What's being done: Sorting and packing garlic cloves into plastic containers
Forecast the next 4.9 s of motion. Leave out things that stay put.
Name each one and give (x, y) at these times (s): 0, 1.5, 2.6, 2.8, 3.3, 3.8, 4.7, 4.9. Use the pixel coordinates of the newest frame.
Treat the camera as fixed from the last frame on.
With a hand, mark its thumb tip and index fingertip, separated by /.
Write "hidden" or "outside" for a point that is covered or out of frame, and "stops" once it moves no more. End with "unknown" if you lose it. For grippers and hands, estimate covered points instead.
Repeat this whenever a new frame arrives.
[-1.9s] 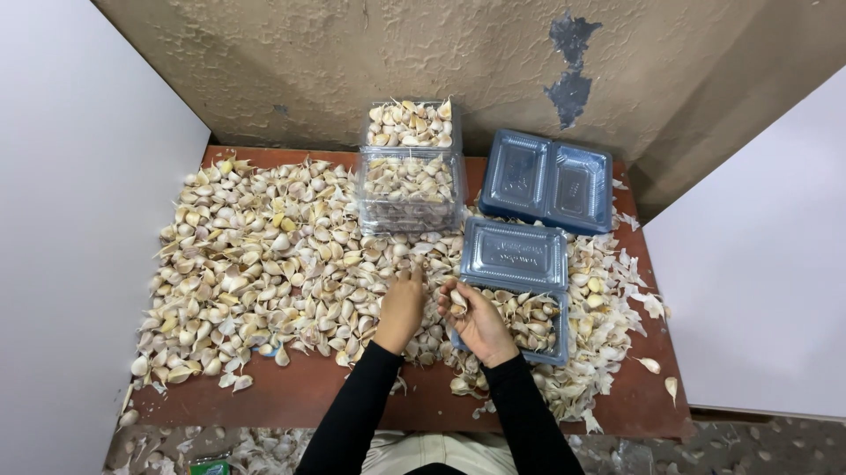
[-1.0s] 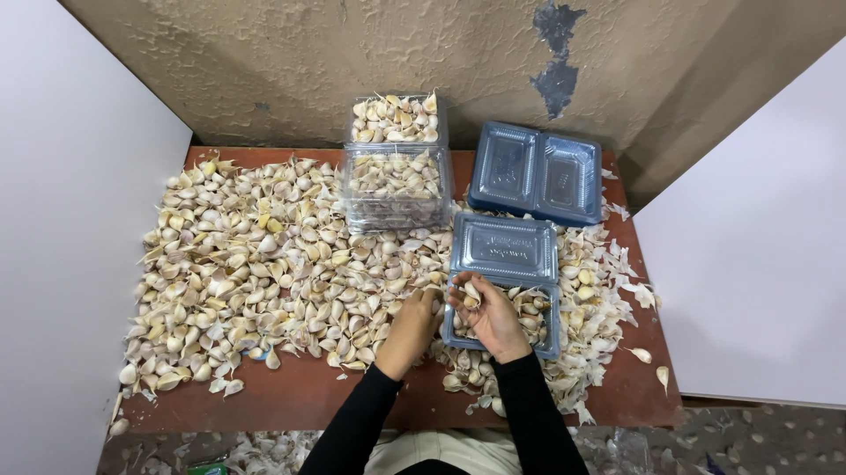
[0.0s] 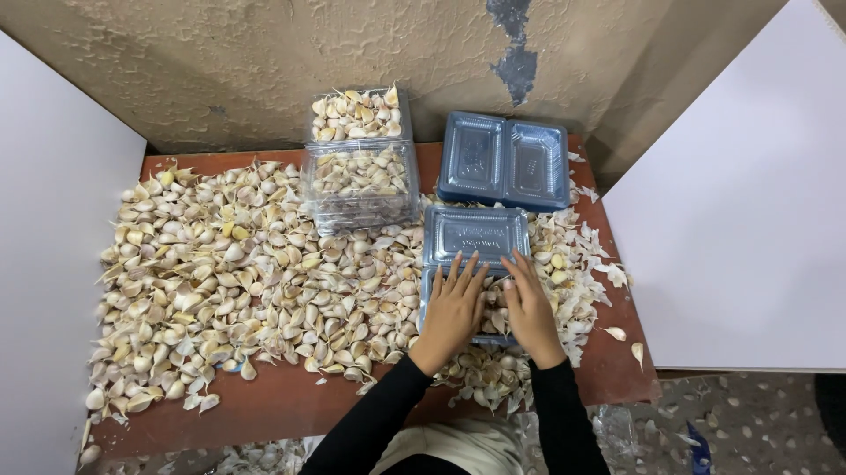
left hand: (485, 294)/(489, 266) (473, 294)/(475, 266) (435, 257)/(424, 263) (434, 256)/(426, 261) (433, 254)/(431, 253) (431, 257)/(425, 244) (440, 251)/(430, 257) (438, 246)/(431, 255)
right hand: (509, 279)/(501, 256) (476, 300)/(477, 264) (520, 255)/(530, 260) (525, 255)/(531, 259) (531, 254)/(532, 257) (524, 256)/(532, 259) (524, 251)/(532, 253) (529, 250)/(531, 256)

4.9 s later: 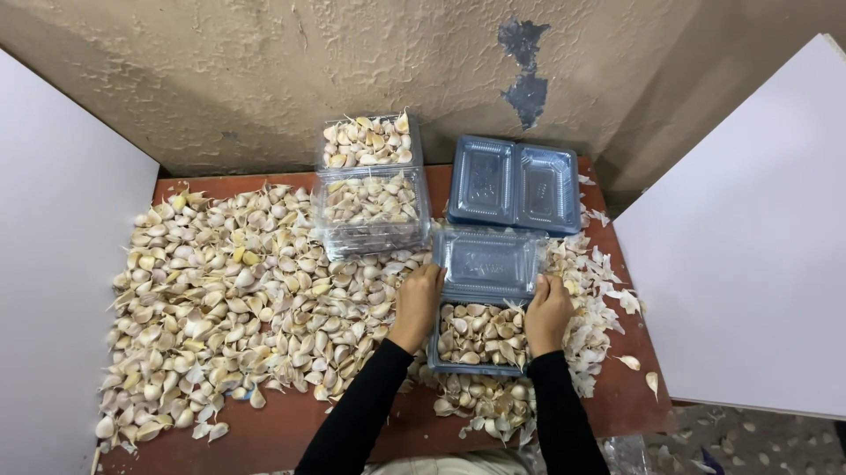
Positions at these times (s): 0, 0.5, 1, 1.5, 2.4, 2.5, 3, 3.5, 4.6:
clear plastic clamshell container of garlic: (486, 302) (484, 301) (485, 301) (485, 303) (488, 304) (487, 298) (424, 195) (372, 165) (364, 162)
left hand: (446, 274)/(439, 283) (446, 270)/(441, 267) (441, 272)/(441, 260) (444, 289)/(433, 281) (435, 319)/(438, 274) (437, 310)/(437, 264) (365, 220)/(357, 169) (323, 186)/(317, 156) (347, 166)/(349, 149)
right hand: (538, 278)/(540, 283) (539, 278)/(540, 284) (541, 280)/(541, 281) (539, 275)/(538, 278) (532, 310)/(545, 279) (534, 300)/(550, 267) (477, 195)/(492, 157) (416, 166)/(427, 136) (369, 171)/(373, 146)

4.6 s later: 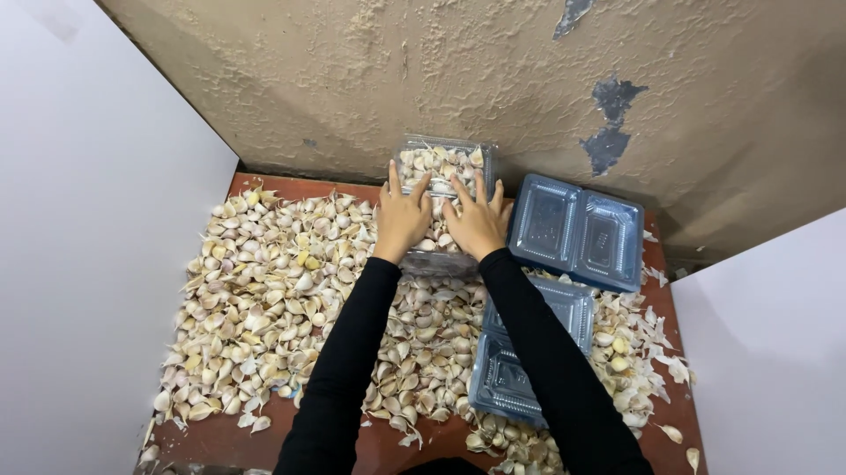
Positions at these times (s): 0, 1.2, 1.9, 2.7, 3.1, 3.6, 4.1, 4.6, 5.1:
left hand: (427, 197)/(429, 180) (429, 264)/(436, 239) (395, 276)/(398, 268) (319, 244)/(321, 229) (391, 261)/(386, 266) outside (417, 333)/(420, 330) (415, 338)/(419, 322) (397, 324)/(393, 322)
right hand: (446, 204)/(452, 180) (462, 260)/(471, 219) (366, 440)/(373, 431) outside (460, 226)/(457, 230) (559, 188)/(559, 189) (456, 311)/(451, 310) (440, 336)/(433, 323) (452, 317)/(451, 321)

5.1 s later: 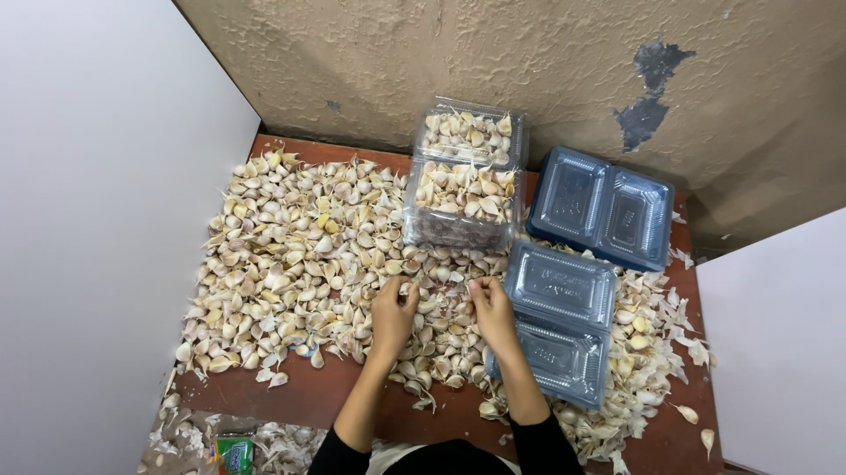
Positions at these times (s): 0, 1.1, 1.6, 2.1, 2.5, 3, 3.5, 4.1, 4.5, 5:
handful of garlic cloves: (477, 286) (476, 313) (475, 308) (486, 320) (480, 315) (479, 317) (482, 318) (477, 324) (471, 320) (463, 323)
left hand: (418, 289)/(414, 287) (451, 302)/(438, 289) (445, 282)/(446, 275) (456, 281)/(447, 266) (446, 296)/(441, 285) (446, 293)/(439, 275) (418, 292)/(422, 279) (410, 316)/(411, 308) (419, 331)/(403, 322) (422, 316)/(415, 302)
right hand: (474, 284)/(472, 289) (483, 291)/(477, 298) (486, 289)/(469, 290) (487, 296)/(495, 323) (487, 298)/(476, 298) (490, 297)/(472, 291) (489, 300)/(474, 299) (483, 304)/(472, 301) (478, 304)/(464, 302) (470, 304)/(456, 302)

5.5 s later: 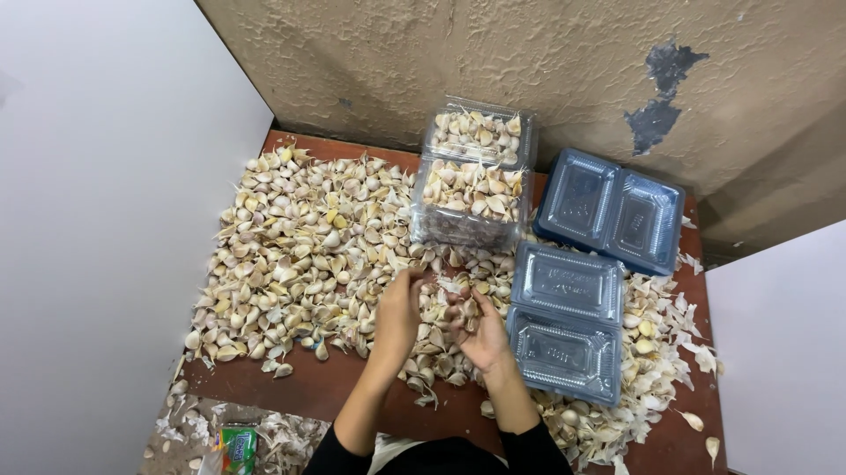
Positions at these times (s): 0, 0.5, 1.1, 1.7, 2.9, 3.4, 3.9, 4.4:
left hand: (423, 284)/(425, 276) (420, 308)/(413, 296) (446, 304)/(448, 296) (401, 267)/(380, 243) (427, 277)/(410, 252) (400, 279)/(410, 270) (393, 267)/(386, 250) (413, 279)/(416, 271)
right hand: (473, 292)/(463, 292) (468, 296)/(460, 299) (469, 298)/(457, 298) (475, 298)/(482, 321) (475, 295)/(465, 289) (486, 294)/(477, 288) stops

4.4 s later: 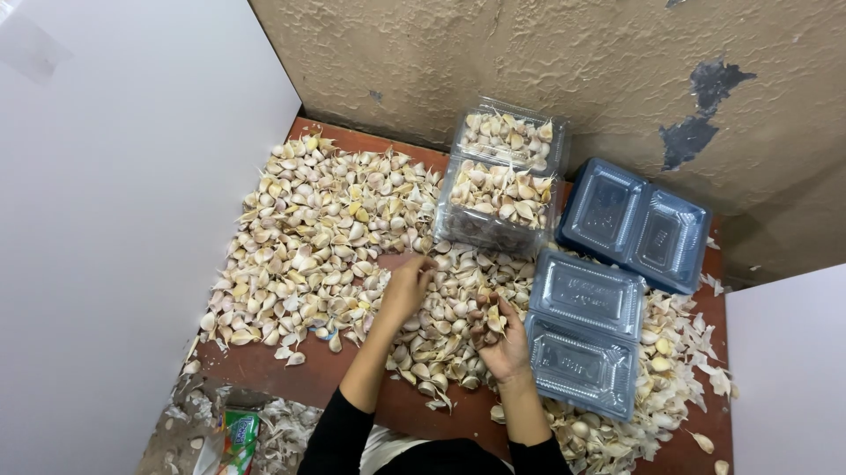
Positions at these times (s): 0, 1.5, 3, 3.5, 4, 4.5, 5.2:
handful of garlic cloves: (492, 321) (495, 326) (479, 323) (481, 323) (504, 314) stops
left hand: (435, 280)/(439, 272) (461, 289)/(467, 276) (443, 313)/(438, 303) (475, 393)/(470, 348) (457, 290)/(451, 257) (446, 299)/(454, 273) (440, 311)/(437, 296)
right hand: (501, 303)/(494, 297) (501, 301)/(490, 302) (489, 296)/(474, 304) (488, 292)/(477, 293) (520, 293)/(513, 295) (513, 283)/(507, 285) (521, 286)/(513, 288)

